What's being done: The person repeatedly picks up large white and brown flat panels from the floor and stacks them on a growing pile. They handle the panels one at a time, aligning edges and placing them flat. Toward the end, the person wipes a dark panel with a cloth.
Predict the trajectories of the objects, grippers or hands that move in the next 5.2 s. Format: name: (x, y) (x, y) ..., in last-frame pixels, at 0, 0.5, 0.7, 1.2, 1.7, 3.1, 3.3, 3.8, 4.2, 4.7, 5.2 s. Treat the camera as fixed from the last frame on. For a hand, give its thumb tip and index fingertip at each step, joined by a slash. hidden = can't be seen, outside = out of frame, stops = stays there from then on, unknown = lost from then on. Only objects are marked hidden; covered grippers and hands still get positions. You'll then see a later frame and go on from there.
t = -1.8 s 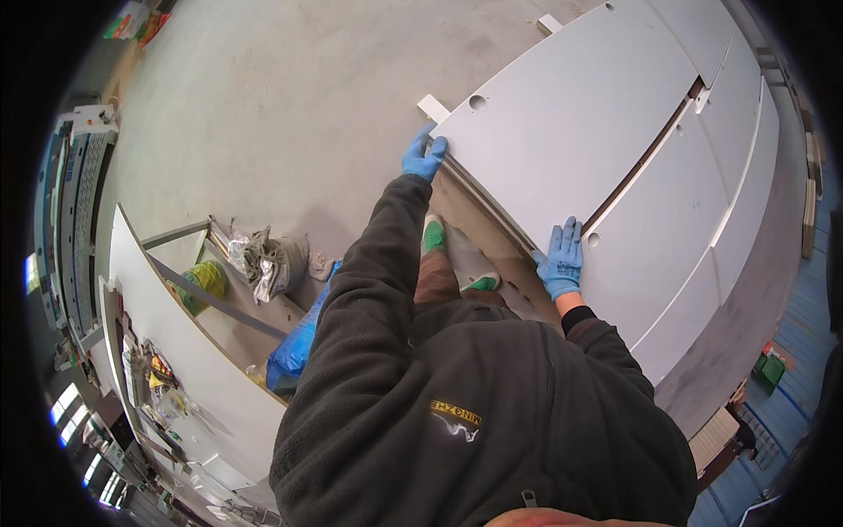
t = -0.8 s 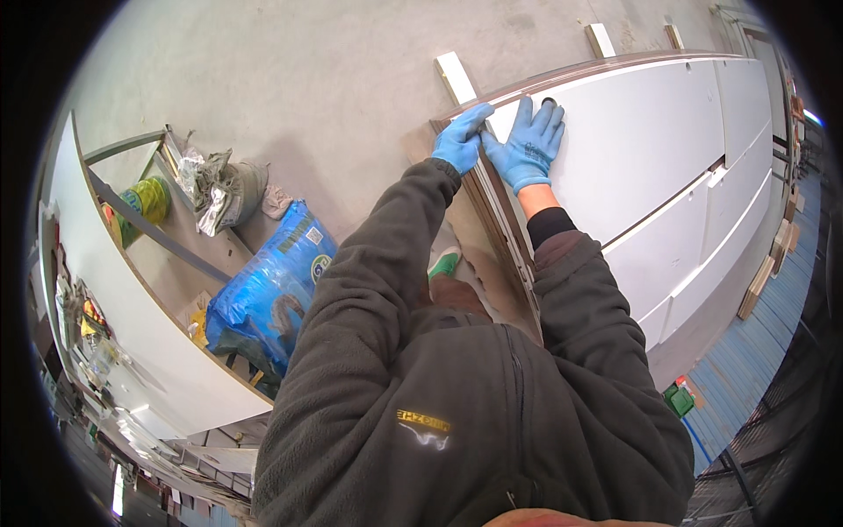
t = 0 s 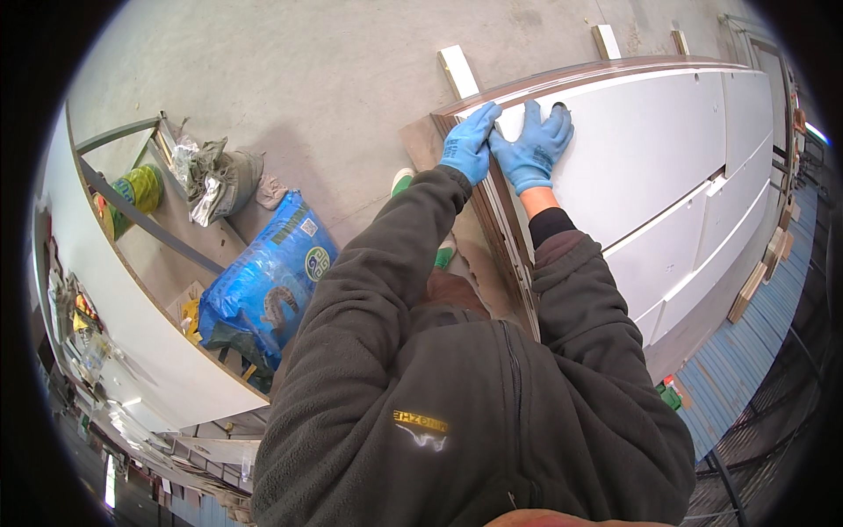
white panel with round holes: (641, 154) (640, 148) (637, 140) (635, 164) (652, 239) hidden hidden hidden hidden hidden hidden
left hand: (482, 135)/(501, 108) (481, 144)/(486, 113) (490, 138)/(494, 115) (503, 133)/(507, 110) (483, 156)/(482, 121) (393, 406)/(394, 402) (379, 399)/(381, 394) (309, 428)/(309, 423) (306, 418)/(312, 415) (250, 440)/(252, 437) (242, 438)/(246, 433)
right hand: (492, 125)/(529, 102) (492, 128)/(528, 104) (492, 128)/(528, 102) (503, 120)/(528, 98) (499, 109)/(528, 86) (321, 423)/(319, 417) (279, 440)/(276, 438) (211, 426)/(202, 427) (217, 438)/(212, 438) (205, 441)/(203, 436) (200, 451)/(199, 448)

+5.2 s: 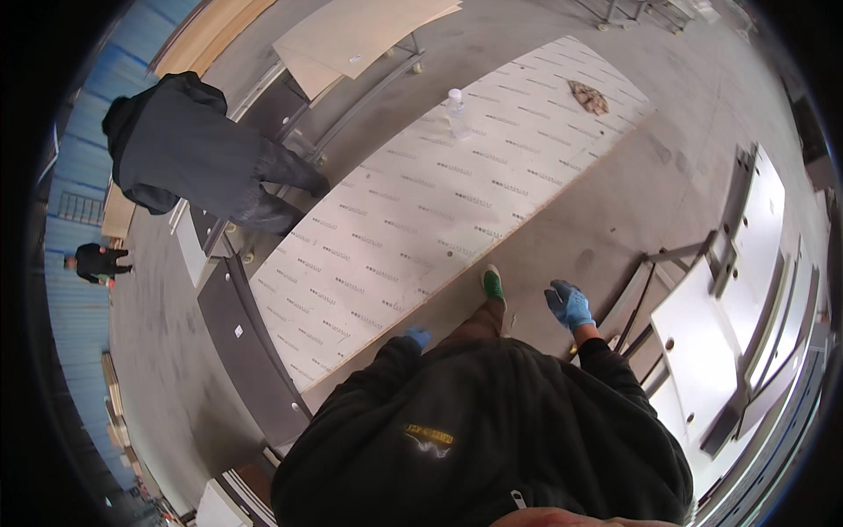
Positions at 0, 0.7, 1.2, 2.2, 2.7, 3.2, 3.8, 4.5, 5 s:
beige wiping cloth: (589, 97) (589, 97) (584, 99) (542, 175) (519, 201) (368, 331) (301, 380) (301, 399) (295, 396)
left hand: (429, 333)/(427, 332) (472, 292)/(465, 299) (503, 281)/(497, 288) (534, 174)/(541, 183) (500, 208)/(498, 210) (363, 355)/(373, 350) (366, 400)/(371, 397) (341, 423)/(348, 419) (343, 426)/(350, 423)
right hand: (549, 292)/(554, 286) (581, 136)/(585, 127) (583, 113)/(586, 104) (555, 156)/(541, 161) (535, 215)/(529, 206) (363, 310)/(364, 320) (290, 364)/(301, 371) (288, 383)/(299, 387) (285, 382)/(293, 384)

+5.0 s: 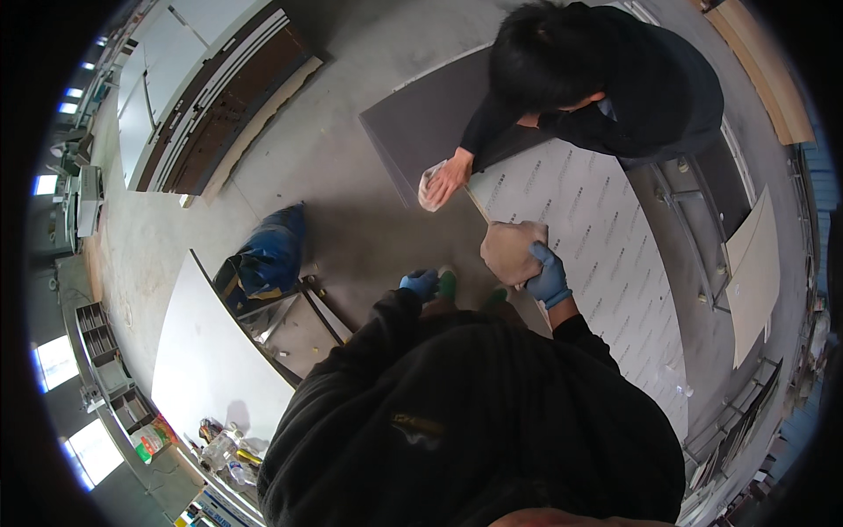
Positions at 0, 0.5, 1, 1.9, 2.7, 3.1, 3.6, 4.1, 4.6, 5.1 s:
beige wiping cloth: (512, 250) (497, 161) (468, 117) (505, 142) (395, 142) (415, 121) (442, 110) (414, 106) (483, 65) (541, 39)
left hand: (435, 270)/(437, 273) (412, 288)/(412, 290) (350, 210)/(352, 213) (354, 178)/(356, 182) (368, 154)/(375, 164) (382, 148)/(387, 152) (387, 157)/(391, 163) (374, 162)/(378, 166) (350, 183)/(340, 190) (346, 170)/(340, 176)
right hand: (536, 243)/(522, 239) (497, 163)/(496, 159) (481, 109)/(481, 111) (510, 141)/(512, 141) (394, 155)/(398, 145) (419, 126)/(422, 126) (413, 127)/(425, 121) (396, 117)/(405, 104) (573, 59)/(581, 57) (547, 48)/(553, 45)

